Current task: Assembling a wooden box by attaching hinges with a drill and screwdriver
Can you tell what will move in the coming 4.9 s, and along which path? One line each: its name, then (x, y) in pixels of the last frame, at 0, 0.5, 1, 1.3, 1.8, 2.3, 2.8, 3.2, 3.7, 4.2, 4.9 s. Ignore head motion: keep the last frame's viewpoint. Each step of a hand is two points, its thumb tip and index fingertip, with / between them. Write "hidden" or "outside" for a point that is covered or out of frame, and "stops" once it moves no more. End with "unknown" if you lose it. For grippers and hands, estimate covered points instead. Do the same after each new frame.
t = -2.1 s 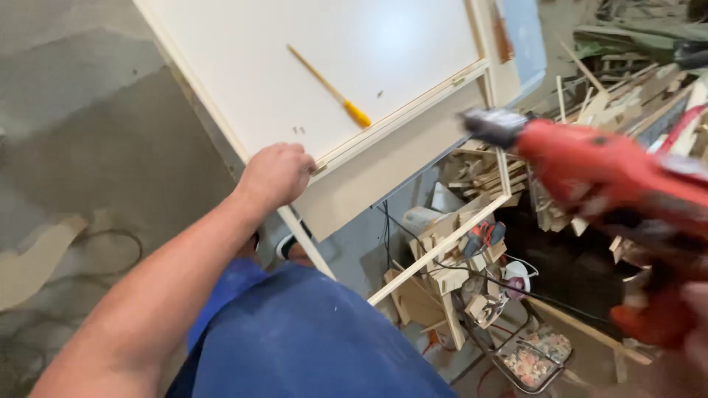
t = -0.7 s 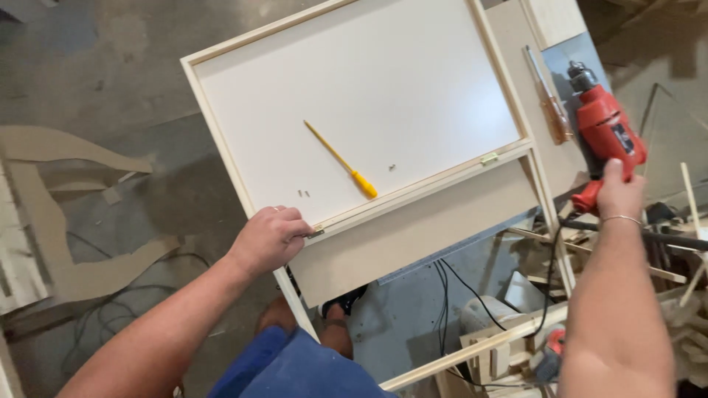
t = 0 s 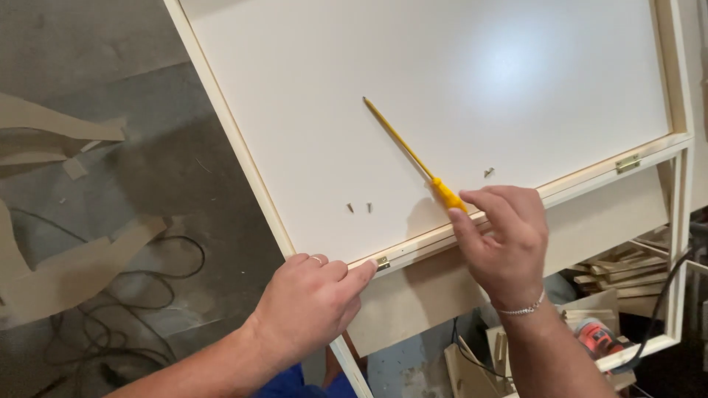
small screw: (368, 207) hidden hidden hidden (382, 251) hidden hidden hidden hidden hidden (365, 267)
left hand: (351, 290)/(366, 269) (346, 289)/(360, 272) (343, 286)/(351, 270) (346, 284)/(354, 266) (349, 281)/(359, 265) (350, 284)/(355, 272) stops
right hand: (453, 209)/(462, 199) (374, 212)/(376, 213) (379, 211)/(394, 213) (391, 213)/(406, 217) (384, 250)/(391, 252) (379, 243)/(387, 248) (384, 242)/(390, 248) (382, 243)/(388, 249) (374, 244)/(382, 250) (372, 241)/(384, 250) (436, 214)/(457, 207)

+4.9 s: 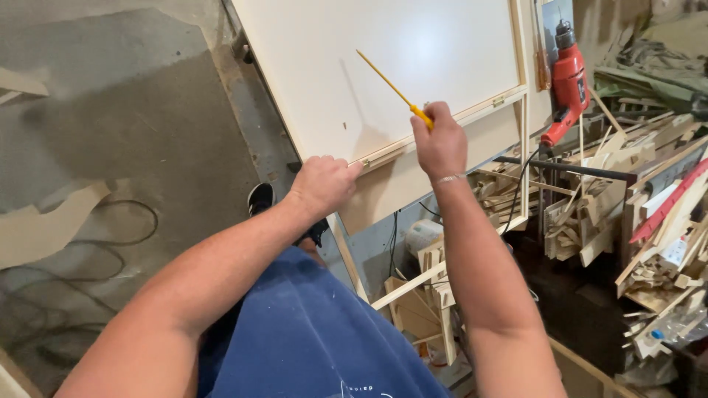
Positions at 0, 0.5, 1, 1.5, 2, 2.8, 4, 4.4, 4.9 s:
yellow screwdriver: (403, 98) (421, 191) (410, 183) (409, 182) (404, 182) (412, 167) (434, 171) (435, 169) (437, 187)
right hand: (412, 124)/(422, 120) (444, 201)/(443, 192) (432, 193)/(430, 186) (432, 191)/(429, 185) (423, 195)/(419, 191) (429, 173)/(443, 169) (424, 171)/(439, 165) (422, 170)/(440, 161) (417, 176)/(438, 173)

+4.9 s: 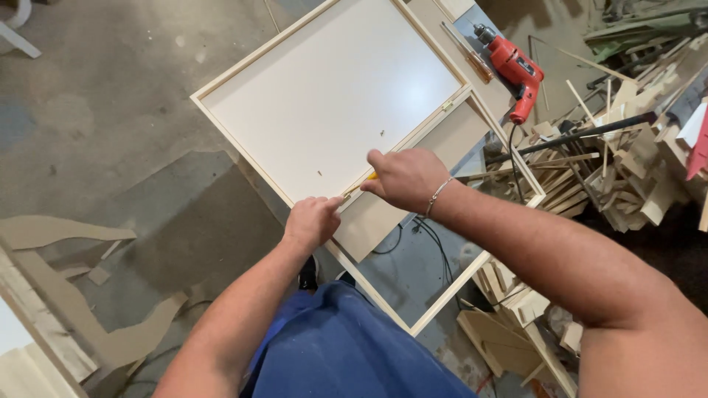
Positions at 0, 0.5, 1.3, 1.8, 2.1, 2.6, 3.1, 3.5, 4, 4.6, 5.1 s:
yellow screwdriver: (366, 180) (357, 178) (328, 173) (317, 166) (308, 162) (353, 117) (235, 81) stops
brown-handled screwdriver: (468, 53) (468, 53) (468, 53) (468, 53) (468, 53) (468, 53) (468, 53) (468, 49) (435, 98) (367, 182) (367, 178)
right hand: (364, 182)/(384, 173) (371, 175)/(384, 178) (370, 192)/(376, 195) (368, 187)/(373, 196) (369, 187)/(369, 189) (375, 146)/(385, 150) (372, 99)/(383, 109) (479, 71)/(483, 69) (456, 108)/(462, 101) (384, 184)/(388, 178) (381, 182)/(386, 174)

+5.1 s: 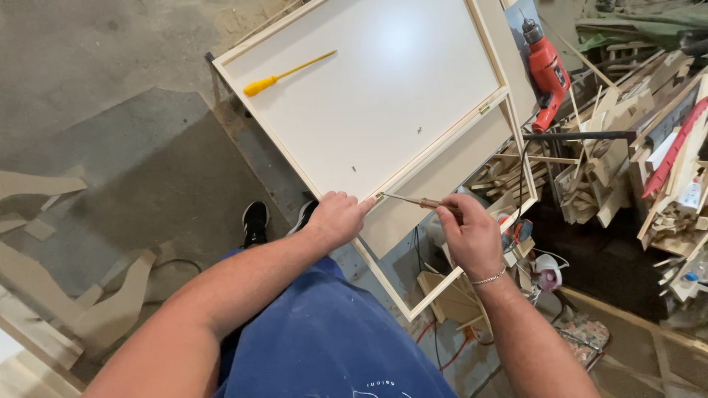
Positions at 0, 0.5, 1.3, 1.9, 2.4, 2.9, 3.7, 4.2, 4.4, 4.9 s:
brown-handled screwdriver: (424, 202) (420, 203) (408, 198) (418, 198) (411, 203) (406, 209) (423, 198) (420, 192) (420, 189) (424, 195)
right hand: (438, 209)/(442, 200) (434, 210)/(436, 200) (418, 206)/(426, 193) (412, 209)/(438, 199) (416, 206)/(429, 192) (412, 215)/(415, 202) (440, 197)/(435, 192) (430, 192)/(435, 184) (435, 192)/(437, 173) (435, 194)/(442, 183)

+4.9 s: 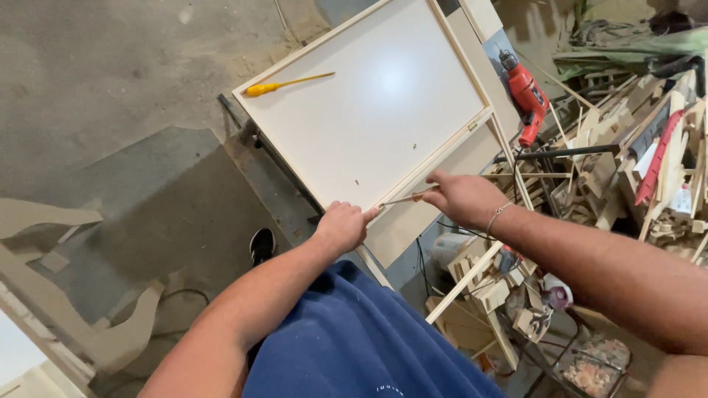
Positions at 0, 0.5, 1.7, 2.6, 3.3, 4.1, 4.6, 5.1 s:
brown-handled screwdriver: (416, 197) (413, 200) (413, 205) (416, 231) (407, 254) (409, 258) (426, 258) (428, 235)
small screw: (356, 182) (356, 182) (356, 182) hidden hidden (370, 208) (368, 212) (370, 202)
left hand: (363, 227)/(376, 212) (361, 232)/(376, 213) (360, 234)/(374, 212) (350, 185)/(352, 182) (353, 194)/(351, 195) (364, 202)/(365, 201) (365, 207)/(365, 206) (366, 200)/(367, 198)
right hand: (425, 195)/(431, 186) (423, 202)/(429, 192) (432, 209)/(418, 206) (424, 251)/(425, 241) (410, 272)/(409, 263) (414, 279)/(416, 264) (429, 277)/(434, 263) (439, 252)/(447, 244)

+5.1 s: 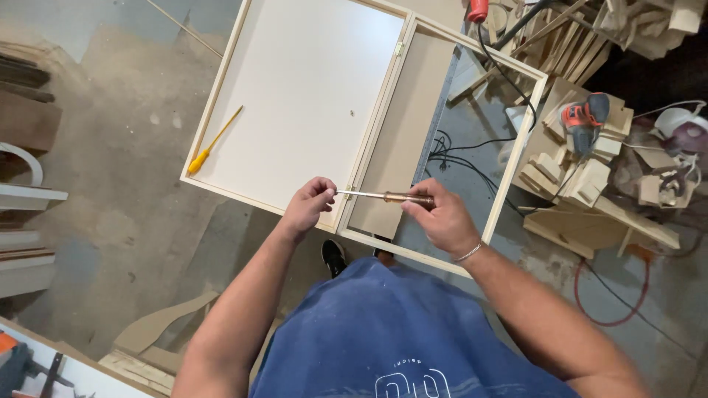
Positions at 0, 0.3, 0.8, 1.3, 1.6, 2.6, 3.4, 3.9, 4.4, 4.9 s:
brown-handled screwdriver: (386, 197) (383, 186) (369, 188) (356, 187) (354, 186) (356, 179) (354, 189) (351, 189) (347, 189) (342, 191)
small screw: (335, 191) (333, 189) (340, 193) (351, 194) (353, 190) (348, 187) (344, 194) stops
left hand: (332, 192)/(333, 189) (328, 189)/(331, 188) (336, 195)/(338, 192) (346, 198)/(348, 196) (350, 197)/(349, 194) (345, 194)/(348, 188) (345, 198)/(350, 194) stops
right hand: (406, 206)/(411, 193) (402, 188)/(409, 178) (382, 187)/(389, 176) (358, 184)/(366, 174) (356, 182)/(364, 171) (362, 175)/(370, 166) (358, 187)/(363, 176) (355, 186)/(359, 176) (346, 186)/(355, 176) (344, 191)/(358, 181)

